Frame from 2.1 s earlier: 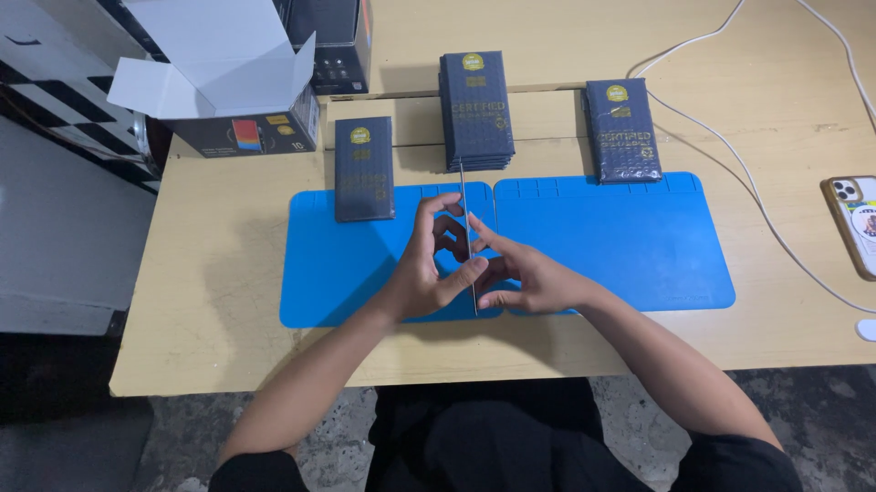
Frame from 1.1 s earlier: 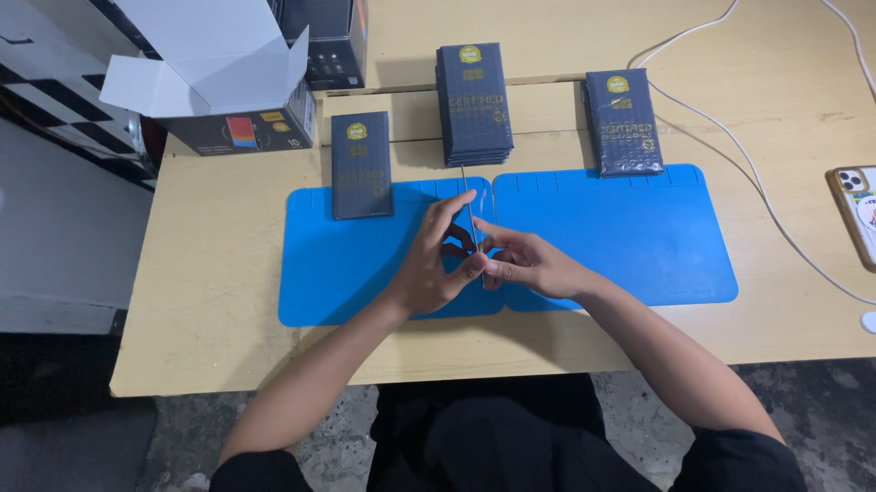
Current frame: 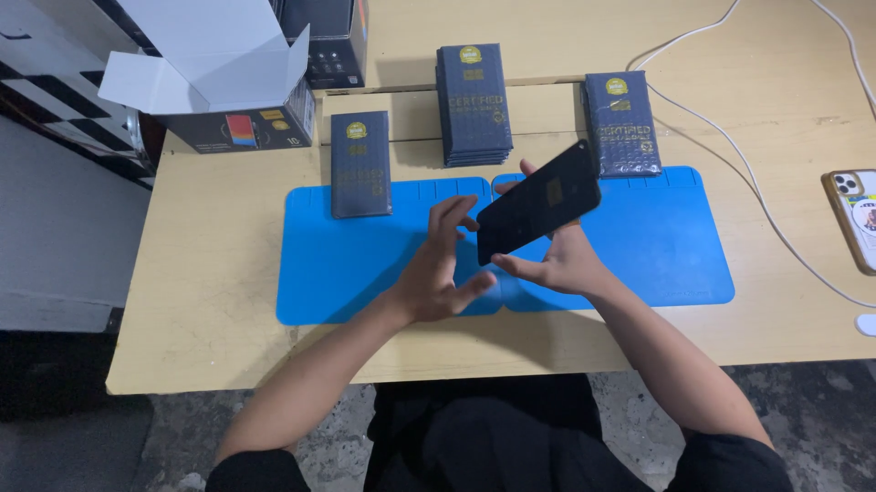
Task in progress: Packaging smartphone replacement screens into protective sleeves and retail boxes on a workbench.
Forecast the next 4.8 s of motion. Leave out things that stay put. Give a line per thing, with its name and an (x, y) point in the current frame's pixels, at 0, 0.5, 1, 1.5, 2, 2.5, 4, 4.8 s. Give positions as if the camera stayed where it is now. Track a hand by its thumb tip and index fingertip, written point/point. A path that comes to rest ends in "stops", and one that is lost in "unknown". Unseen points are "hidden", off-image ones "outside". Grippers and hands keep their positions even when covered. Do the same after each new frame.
phone replacement screen: (539, 202) (526, 235) (469, 187) (475, 188) (486, 203) (478, 202) (473, 203) (468, 193)
left hand: (498, 284)/(478, 203) (469, 221)/(490, 226) (413, 193)/(426, 188) (426, 200)/(438, 189) (463, 238)/(471, 205) (455, 229)/(464, 229) (462, 264)/(464, 190) (430, 225)/(422, 163)
right hand: (495, 259)/(518, 169) (474, 263)/(504, 192) (532, 215)/(524, 207) (545, 212)/(540, 200) (552, 195)/(556, 187) (544, 198)/(551, 200) (558, 218)/(557, 221) (544, 246)/(548, 245)

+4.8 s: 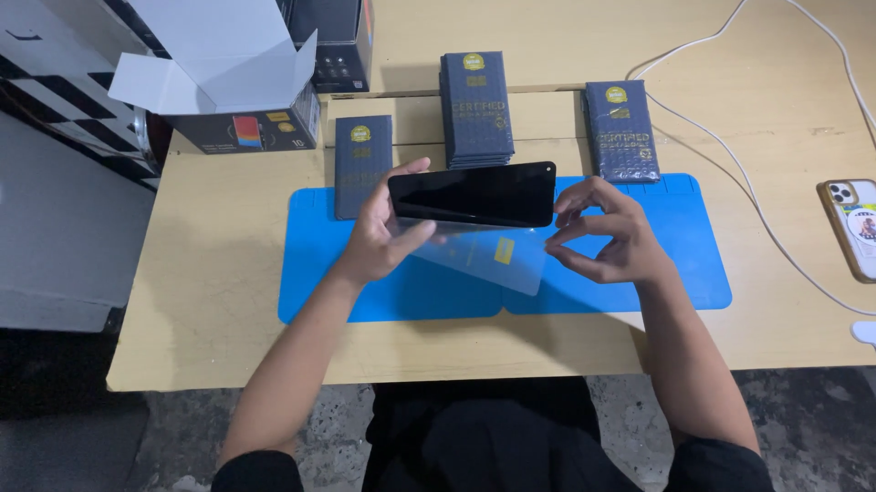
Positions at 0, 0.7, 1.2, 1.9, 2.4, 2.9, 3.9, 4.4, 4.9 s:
phone replacement screen: (474, 195) (467, 206) (470, 200) (478, 214) (487, 241) (498, 243) (483, 235) (485, 236) (493, 229)
left hand: (436, 226)/(429, 165) (430, 216)/(430, 181) (436, 232)/(434, 185) (448, 227)/(463, 201) (446, 228)/(468, 223) (447, 223)/(469, 232) (428, 210)/(448, 219) (431, 227)/(448, 225) (448, 222)/(466, 218)
right hand: (547, 249)/(551, 248) (531, 258)/(534, 258) (554, 223)/(549, 221) (556, 225)/(557, 222) (565, 205)/(561, 213) (581, 204)/(582, 216) (564, 215)/(562, 220) (564, 197)/(560, 204) (572, 197)/(570, 202)

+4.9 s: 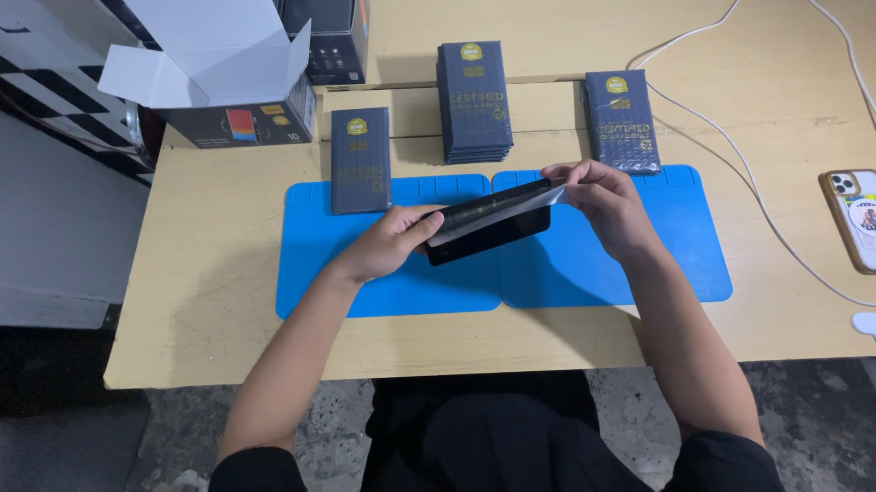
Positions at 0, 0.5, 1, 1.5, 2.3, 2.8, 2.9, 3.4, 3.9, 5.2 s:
phone replacement screen: (490, 221) (478, 205) (474, 189) (486, 189) (480, 185) (513, 234) (514, 240) (486, 191) (480, 191) (487, 172)
left hand: (444, 215)/(463, 211) (441, 199)/(458, 194) (429, 194)/(448, 185) (443, 199)/(463, 191) (416, 189)/(445, 188) (465, 230)/(492, 245) (469, 247)/(495, 254) (466, 225)/(478, 193) (486, 255)/(483, 195) (487, 246)/(493, 270)
right hand: (569, 189)/(568, 193) (574, 195)/(571, 195) (574, 167)/(572, 170) (473, 255)/(455, 224) (543, 186)/(553, 134) (542, 206)/(546, 210) (536, 211)/(544, 213) (497, 250)/(498, 250) (499, 251)/(485, 223) (509, 220)/(494, 191)

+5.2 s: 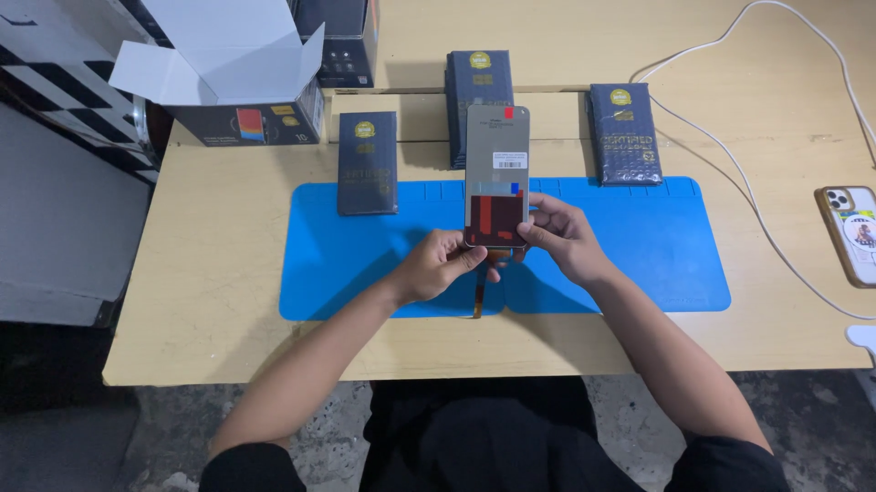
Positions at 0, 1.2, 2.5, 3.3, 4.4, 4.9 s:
phone replacement screen: (497, 178) (501, 300) (509, 233) (491, 217) (517, 219) (541, 210)
left hand: (496, 250)/(501, 274) (492, 254)/(491, 241) (491, 247)/(498, 247) (495, 256)/(483, 244) (496, 260)/(493, 259) (421, 180)/(413, 153)
right hand: (516, 226)/(502, 196) (510, 264)/(504, 258) (502, 236)/(518, 250) (510, 235)/(501, 248) (533, 214)/(525, 174) (553, 196)/(551, 166)

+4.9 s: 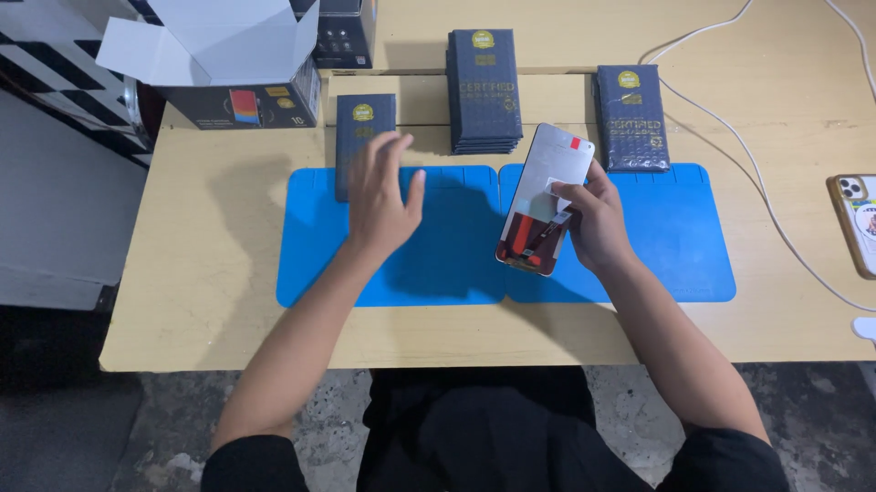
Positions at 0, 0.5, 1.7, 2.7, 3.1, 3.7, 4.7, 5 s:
phone replacement screen: (543, 200) (534, 210) (529, 258) (528, 248) (541, 262) (537, 261) (525, 288) (534, 270)
dark bubble sleeve: (365, 142) (366, 144) (491, 220) (469, 225) (479, 236) (482, 248) (457, 277) (442, 279)
left hand: (420, 168)/(412, 139) (405, 174)/(362, 133) (494, 276)/(477, 172) (445, 213)/(426, 151) (449, 207)/(442, 180) (442, 186)/(436, 196) (396, 184)/(470, 168) (371, 172)/(467, 178)
right hand: (556, 185)/(555, 154) (542, 199)/(541, 161) (529, 242)/(530, 214) (519, 226)/(510, 217) (521, 246)/(509, 247) (513, 250)/(510, 254) (497, 279)/(496, 289) (522, 256)/(506, 257)

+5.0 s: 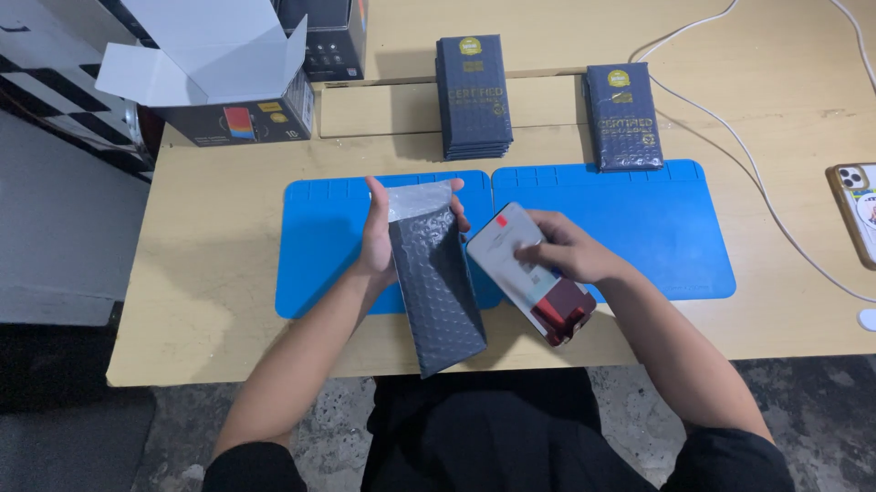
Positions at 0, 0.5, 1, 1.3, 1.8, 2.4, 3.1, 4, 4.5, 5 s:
phone replacement screen: (530, 271) (537, 193) (517, 205) (511, 215) (519, 210) (518, 214) (506, 222) (463, 254) (485, 215) (508, 188)
dark bubble sleeve: (437, 283) (452, 315) (457, 341) (452, 349) (449, 336) (452, 334) (446, 339) (451, 314) (471, 275) (481, 247)
left hand: (363, 180)/(460, 181) (420, 201)/(498, 229) (428, 210)/(518, 261) (437, 219)/(518, 273) (436, 218)/(519, 271) (439, 215)/(514, 259) (425, 216)/(505, 218) (409, 205)/(470, 210) (455, 216)/(489, 215) (494, 257)/(494, 226)
right hand: (517, 257)/(501, 258) (562, 178)/(601, 129) (540, 196)/(579, 147) (532, 204)/(564, 149) (539, 202)/(574, 149) (536, 211)/(572, 155) (522, 220)/(544, 158) (481, 292)/(465, 251) (498, 234)/(494, 207) (512, 221)/(517, 182)

